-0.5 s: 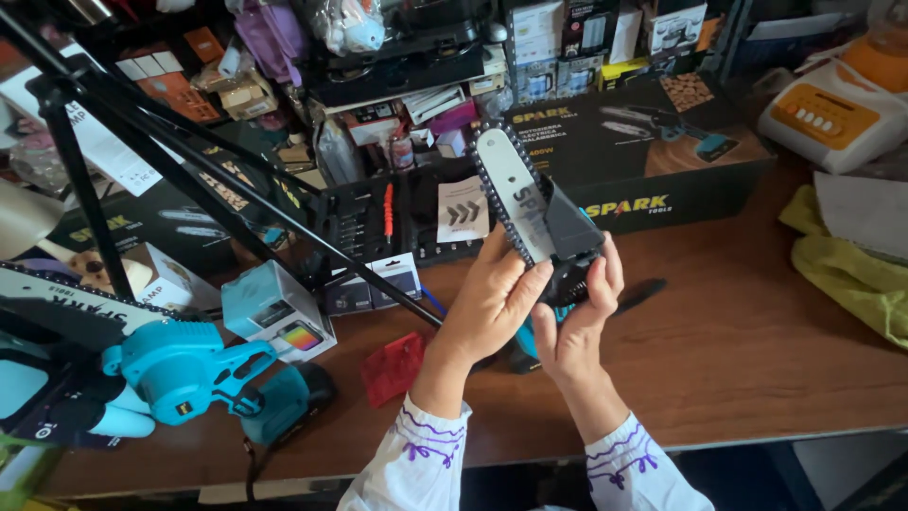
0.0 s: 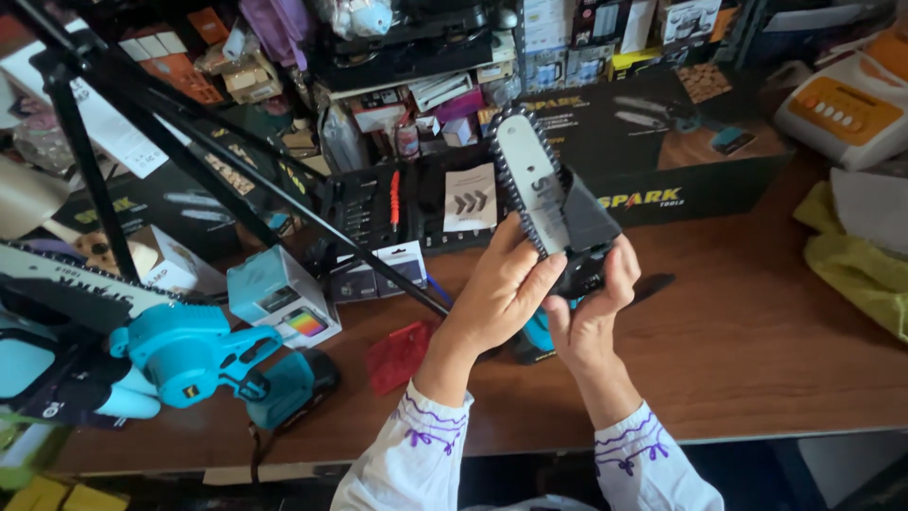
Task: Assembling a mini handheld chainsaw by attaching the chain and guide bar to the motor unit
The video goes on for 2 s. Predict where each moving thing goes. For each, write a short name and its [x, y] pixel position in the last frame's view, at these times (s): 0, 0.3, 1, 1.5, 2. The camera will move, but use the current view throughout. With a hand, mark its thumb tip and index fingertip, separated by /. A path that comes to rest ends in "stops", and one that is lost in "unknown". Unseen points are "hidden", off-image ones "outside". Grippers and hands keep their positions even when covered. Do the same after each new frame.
mini chainsaw with silver SPARK guide bar and black guard: [565, 223] [574, 214] [578, 207] [584, 209] [599, 218]
left hand: [566, 258]/[559, 251] [573, 250]/[568, 242] [579, 239]/[581, 231] [590, 242]/[586, 237] [606, 252]/[601, 244]
right hand: [552, 304]/[624, 245] [552, 296]/[641, 234] [539, 291]/[643, 227] [540, 282]/[644, 234] [559, 285]/[658, 229]

